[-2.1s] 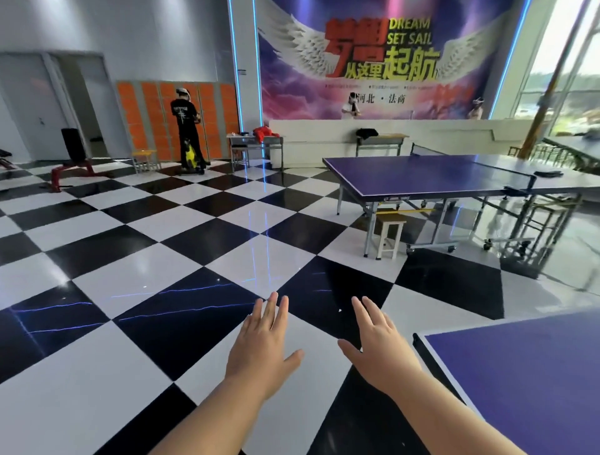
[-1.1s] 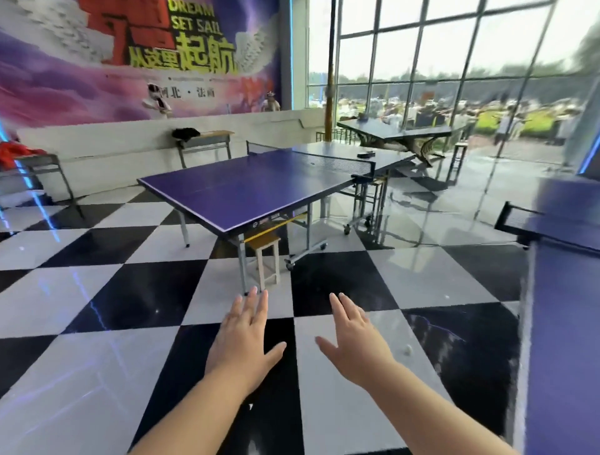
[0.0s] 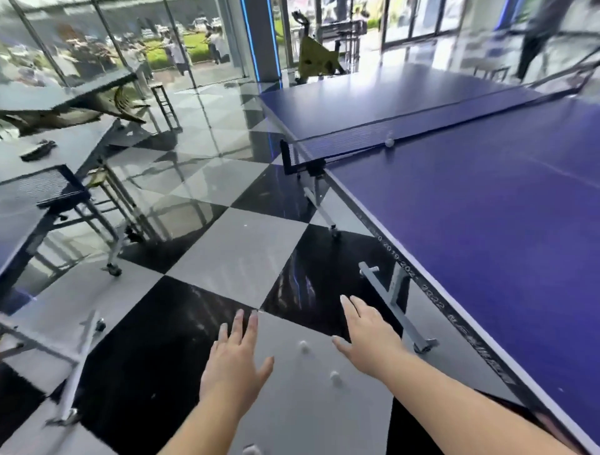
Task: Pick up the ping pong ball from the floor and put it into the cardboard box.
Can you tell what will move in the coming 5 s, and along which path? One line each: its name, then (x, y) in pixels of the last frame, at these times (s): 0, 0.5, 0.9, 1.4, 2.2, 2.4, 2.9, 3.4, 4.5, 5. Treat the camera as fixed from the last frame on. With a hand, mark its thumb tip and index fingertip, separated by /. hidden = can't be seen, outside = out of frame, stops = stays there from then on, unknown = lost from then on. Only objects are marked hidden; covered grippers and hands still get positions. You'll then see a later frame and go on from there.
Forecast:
white ping pong ball: (303, 346) (303, 346) (303, 346) (303, 346) (313, 318) (324, 283) (414, 238) hidden hidden hidden
white ping pong ball: (335, 377) (335, 377) (335, 377) (335, 377) (335, 342) (340, 304) (456, 291) hidden hidden hidden
left hand: (274, 351)/(247, 309) (279, 285)/(276, 255) (294, 303)/(296, 286) (298, 344)/(305, 334) (312, 318)/(319, 317) (324, 284)/(333, 281) (414, 247)/(439, 233) unknown
right hand: (332, 333)/(346, 292) (327, 298)/(348, 281) (331, 321)/(347, 314) (322, 368)/(335, 363) (333, 343)/(335, 337) (338, 306)/(342, 298) (438, 283)/(469, 271) unknown

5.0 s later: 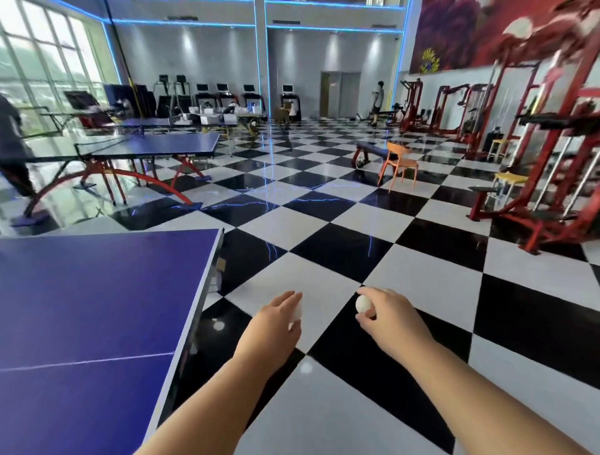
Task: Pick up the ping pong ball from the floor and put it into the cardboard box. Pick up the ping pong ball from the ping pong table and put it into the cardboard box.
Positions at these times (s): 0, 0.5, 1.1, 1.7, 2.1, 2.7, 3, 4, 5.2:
white ping pong ball: (295, 311) (269, 222) (240, 184) (213, 188) (205, 208) (199, 255) (199, 261) hidden hidden
white ping pong ball: (365, 305) (311, 214) (264, 174) (233, 174) (220, 197) (205, 248) (205, 257) hidden hidden
left hand: (296, 319)/(302, 289) (271, 226)/(273, 211) (242, 186)/(242, 179) (214, 189)/(212, 185) (208, 207)/(201, 207) (200, 253)/(196, 254) (202, 260)/(194, 260) (203, 225)/(191, 222) (265, 188)/(271, 157)
right hand: (359, 312)/(357, 289) (308, 218)/(307, 208) (264, 176)/(260, 171) (233, 176)/(229, 172) (221, 199)/(215, 197) (206, 248)/(201, 249) (206, 257)/(201, 258) (205, 220)/(198, 217) (234, 181)/(204, 163)

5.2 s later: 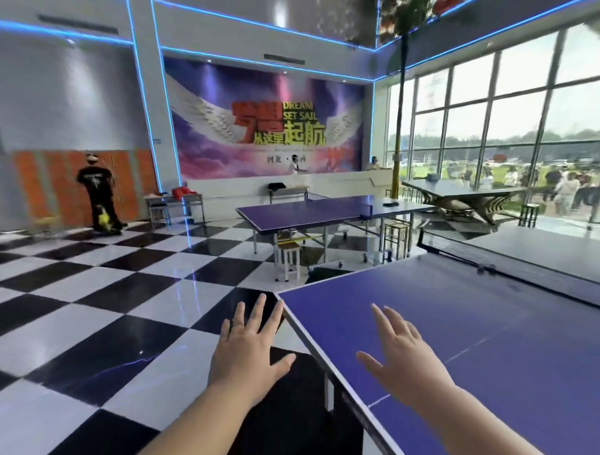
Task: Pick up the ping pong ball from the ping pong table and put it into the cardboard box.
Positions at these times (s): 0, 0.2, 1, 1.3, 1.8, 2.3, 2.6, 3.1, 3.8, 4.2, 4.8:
left hand: (295, 348)/(276, 298) (277, 306)/(262, 268) (228, 242)/(219, 224) (215, 228)/(210, 212) (223, 214)/(219, 202) (271, 216)/(270, 204) (302, 214)/(305, 204) (349, 215)/(355, 204) (412, 210)/(418, 202) (445, 216)/(452, 210) (482, 249)/(492, 246)
right hand: (356, 348)/(375, 299) (323, 303)/(338, 268) (246, 234)/(254, 219) (233, 221)/(242, 209) (236, 210)/(243, 201) (278, 209)/(285, 203) (308, 213)/(318, 208) (359, 218)/(369, 215) (406, 218)/(415, 215) (437, 224)/(447, 222) (473, 251)/(483, 253)

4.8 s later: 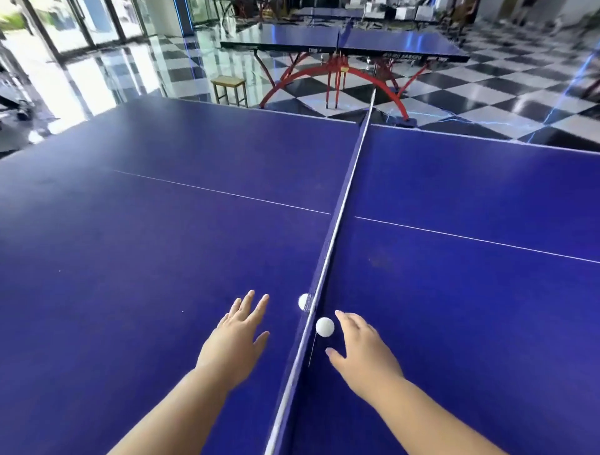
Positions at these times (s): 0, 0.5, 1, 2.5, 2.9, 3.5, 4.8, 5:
white ping pong ball: (306, 302) (306, 302) (303, 305) hidden hidden hidden outside outside
white ping pong ball: (324, 326) (322, 331) (336, 337) hidden hidden hidden outside outside
left hand: (266, 326)/(265, 290) (281, 311)/(283, 284) (303, 310)/(309, 297) unknown
right hand: (328, 341)/(339, 304) (313, 332)/(314, 318) (327, 336)/(331, 318) unknown

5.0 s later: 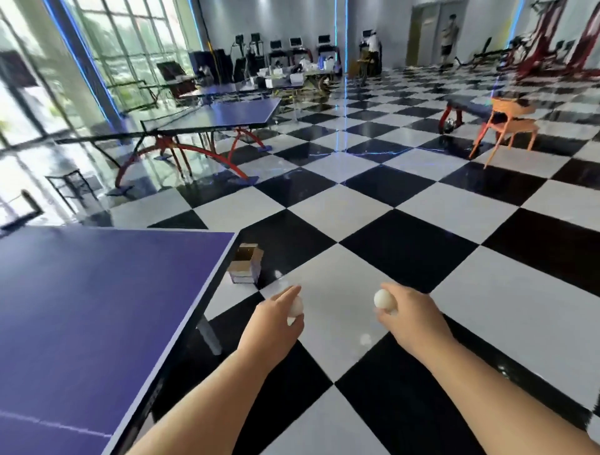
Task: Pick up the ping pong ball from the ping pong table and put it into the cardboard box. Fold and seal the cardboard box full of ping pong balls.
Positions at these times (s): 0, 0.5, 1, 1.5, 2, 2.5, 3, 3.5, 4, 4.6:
white ping pong ball: (294, 306) (280, 212) (263, 184) (228, 191) (229, 229) (239, 249) hidden hidden hidden hidden
white ping pong ball: (383, 299) (328, 194) (289, 166) (245, 172) (233, 218) (236, 242) hidden hidden hidden hidden
left hand: (300, 316)/(299, 283) (284, 213)/(281, 199) (266, 186)/(261, 177) (231, 189)/(225, 189) (232, 226)/(225, 230) (240, 247)/(233, 251) (238, 244)/(233, 250) (251, 257)/(251, 258) (262, 263)/(261, 265) (254, 252)/(255, 253)
right hand: (377, 309)/(381, 286) (326, 197)/(325, 188) (289, 168)/(285, 163) (244, 175)/(239, 172) (233, 219)/(228, 220) (237, 242)/(232, 244) (231, 239)/(226, 242) (218, 247)/(216, 252) (218, 261)/(220, 262) (214, 249)/(216, 252)

